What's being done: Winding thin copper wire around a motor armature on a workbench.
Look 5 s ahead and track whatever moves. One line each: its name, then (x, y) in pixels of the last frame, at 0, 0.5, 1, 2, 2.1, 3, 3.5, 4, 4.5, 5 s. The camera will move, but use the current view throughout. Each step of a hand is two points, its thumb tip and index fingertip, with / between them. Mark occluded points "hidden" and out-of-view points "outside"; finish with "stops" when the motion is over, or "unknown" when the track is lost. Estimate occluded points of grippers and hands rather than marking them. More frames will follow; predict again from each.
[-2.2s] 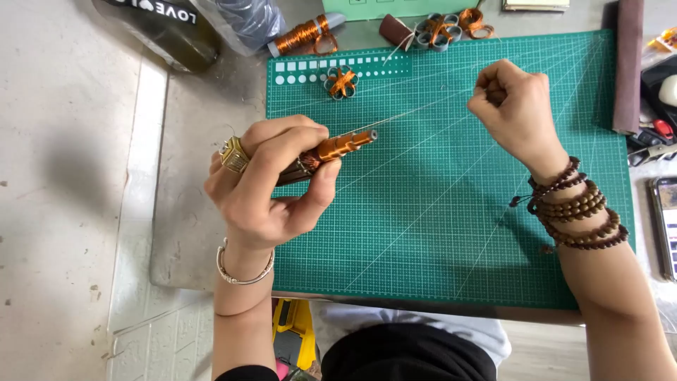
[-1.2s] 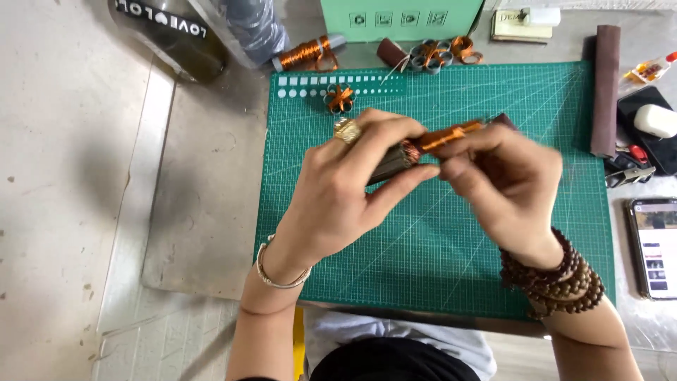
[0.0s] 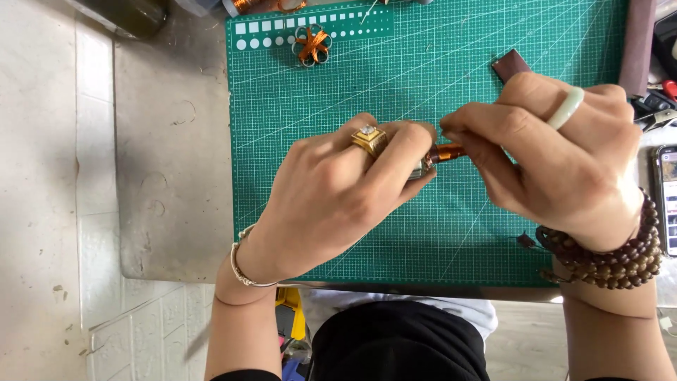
motor armature with copper-wrapped shaft: (418, 164) (431, 191) (398, 146) (409, 170) (409, 173) (421, 193) (388, 131) (406, 165) (423, 182) (423, 202)
thin copper wire strand: (441, 131) (442, 134) (434, 158) (420, 127) (427, 132) (428, 157) (416, 157) (426, 170) (431, 149) (423, 149)
left hand: (431, 150)/(410, 149) (416, 156)/(421, 188) (430, 170)/(406, 124) (421, 153)/(408, 138) (419, 162)/(407, 146) (425, 176)/(425, 187) (410, 135)/(392, 109) (415, 149)/(404, 145) (407, 149)/(414, 168) (419, 167)/(418, 194)
right hand: (451, 119)/(458, 114) (445, 140)/(455, 144) (428, 139)/(431, 131) (445, 142)/(447, 135) (447, 137)/(448, 136) (433, 159)/(437, 153) (422, 140)/(437, 145) (438, 146)/(442, 145) (443, 136)/(448, 146) (431, 152)/(444, 153)

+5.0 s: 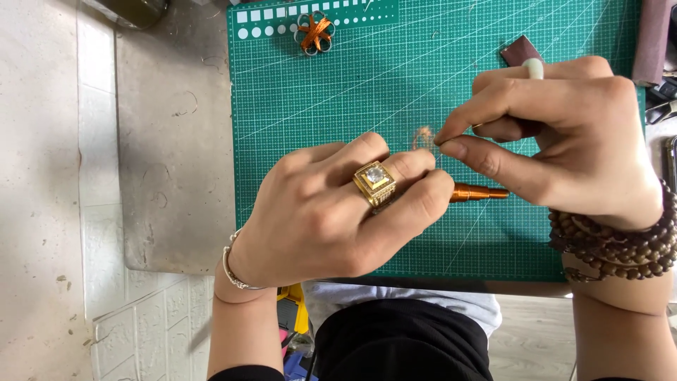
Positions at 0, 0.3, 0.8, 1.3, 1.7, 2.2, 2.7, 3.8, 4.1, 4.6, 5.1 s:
motor armature with copper-wrapped shaft: (428, 192) (415, 171) (392, 126) (415, 157) (426, 164) (417, 173) (387, 146) (404, 170) (411, 174) (421, 195) (416, 211)
thin copper wire strand: (428, 139) (430, 144) (432, 164) (435, 140) (441, 131) (439, 144) (420, 178) (519, 96) (515, 98) (439, 158) (435, 177)
left hand: (424, 156)/(423, 183) (432, 175)/(426, 165) (425, 129)/(395, 98) (432, 150)/(402, 133) (440, 156)/(422, 150) (431, 185)/(428, 154) (421, 171)/(395, 112) (427, 168)/(398, 149) (428, 183)/(405, 158) (441, 193)/(424, 180) (446, 225)/(423, 205)
right hand: (436, 141)/(450, 142) (430, 133)/(440, 145) (433, 131)/(444, 142) (446, 131)/(455, 125) (449, 123)/(452, 124) (439, 128)/(435, 131) (429, 154)/(425, 145) (438, 148)/(443, 136) (443, 149)/(447, 138) (445, 152)/(452, 154) (440, 175)/(441, 175)

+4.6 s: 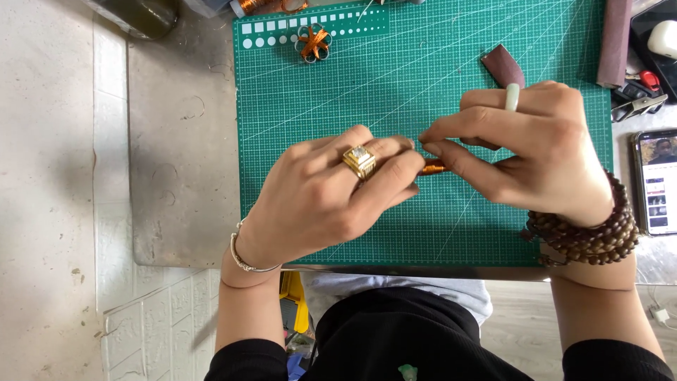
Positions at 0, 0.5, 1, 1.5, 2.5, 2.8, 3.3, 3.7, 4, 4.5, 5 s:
motor armature with copper-wrapped shaft: (407, 173) (403, 184) (376, 128) (389, 148) (405, 188) (400, 181) (381, 135) (391, 148) (402, 158) (406, 175) (408, 186)
thin copper wire strand: (422, 143) (419, 160) (405, 142) (418, 147) (422, 157) (415, 149) (401, 149) (419, 147) (418, 145) (420, 154) (420, 159)
left hand: (424, 171)/(409, 159) (428, 196)/(408, 176) (411, 145)/(376, 98) (414, 156)/(388, 128) (428, 196)/(409, 184) (426, 199)/(402, 169) (411, 154)/(383, 109) (418, 158)/(390, 127) (421, 171)/(395, 146) (427, 185)/(407, 166) (429, 182)/(415, 173)
right hand: (427, 138)/(432, 139) (424, 158)/(424, 157) (412, 137)/(414, 139) (434, 143)/(431, 140) (430, 147)/(428, 151) (421, 152)/(410, 153) (419, 144)/(412, 139) (427, 142)/(430, 141) (433, 131)/(432, 141) (427, 150)/(428, 146) (428, 148)/(418, 151)

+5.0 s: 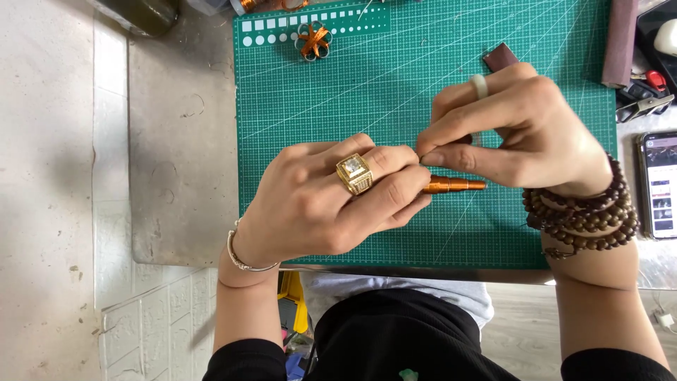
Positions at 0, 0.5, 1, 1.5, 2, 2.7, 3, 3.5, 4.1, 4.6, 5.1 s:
motor armature with copper-wrapped shaft: (407, 186) (329, 125) (316, 117) (320, 136) (321, 116) (305, 130) (304, 134) (328, 135) (360, 144) (364, 138) (361, 127)
thin copper wire strand: (420, 160) (454, 150) (491, 87) (432, 143) (419, 113) (484, 34) (444, 23) (432, 164) (414, 170) (406, 167) (402, 133)
left hand: (429, 183)/(414, 173) (366, 118)/(356, 98) (356, 111)/(339, 87) (366, 135)/(345, 102) (358, 115)/(343, 90) (346, 132)/(335, 105) (343, 140)/(334, 115) (363, 144)/(350, 120) (398, 147)/(380, 127) (391, 155)/(372, 120) (386, 135)/(371, 116)
right hand: (428, 149)/(418, 151) (425, 129)/(396, 69) (460, 123)/(473, 8) (432, 172)/(419, 121) (438, 114)/(439, 107) (505, 28)/(509, 26) (479, 30)/(481, 7) (409, 138)/(398, 103) (410, 132)/(404, 134) (414, 120)/(403, 124) (408, 134)/(411, 131)

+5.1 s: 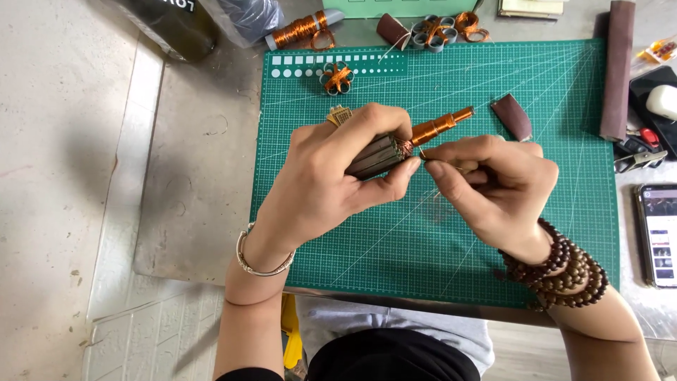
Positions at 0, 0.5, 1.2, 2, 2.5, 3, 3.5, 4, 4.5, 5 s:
motor armature with copper-wrapped shaft: (394, 150) (412, 149) (421, 186) (416, 179) (409, 138) (418, 171) (427, 200) (423, 179) (420, 160) (429, 165)
thin copper wire strand: (425, 161) (434, 164) (438, 165) (436, 161) (428, 157) (504, 119) (477, 127) (443, 152) (467, 169) (471, 176)
left hand: (416, 159)/(404, 140) (428, 171)/(422, 130) (432, 184)/(420, 166) (437, 201)/(418, 155) (430, 157)/(408, 127) (431, 167)/(404, 157) (438, 203)/(429, 177) (441, 188)/(437, 160) (423, 141)/(436, 151) (428, 151)/(440, 162)
right hand: (431, 162)/(433, 159) (446, 162)/(448, 158) (450, 159)/(449, 159) (443, 160)/(440, 164) (440, 151)/(441, 157) (441, 151)/(446, 154) (448, 154)/(451, 162) (466, 161)/(445, 149) (447, 154)/(453, 150) (449, 158)/(453, 154)

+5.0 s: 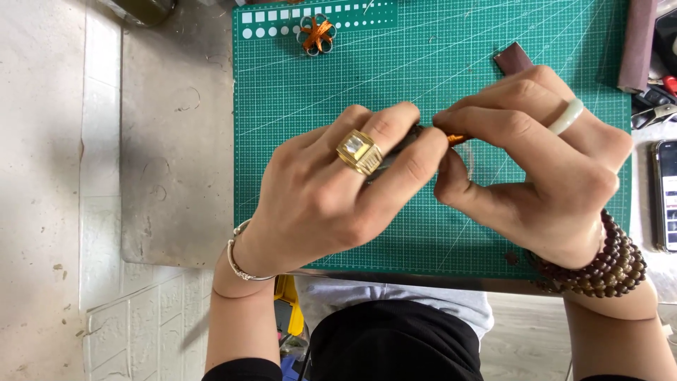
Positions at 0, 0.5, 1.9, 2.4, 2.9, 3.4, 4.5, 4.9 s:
motor armature with copper-wrapped shaft: (413, 144) (405, 149) (419, 145) (401, 109) (409, 136) (411, 166) (411, 139) (424, 191)
thin copper wire strand: (465, 155) (457, 128) (476, 162) (432, 122) (432, 114) (434, 130) (476, 68) (442, 151)
left hand: (410, 127)/(426, 140) (433, 155)/(416, 120) (446, 172)/(437, 116) (423, 128)/(415, 83) (419, 160)/(413, 117) (416, 196)/(420, 149) (417, 154)/(410, 123) (429, 201)/(436, 163)
right hand: (438, 134)/(444, 127) (486, 119)/(449, 67) (451, 142)/(464, 123) (440, 114)/(446, 118) (429, 106)/(443, 108) (436, 127)/(441, 124) (438, 111)/(446, 111) (452, 140)/(447, 136)

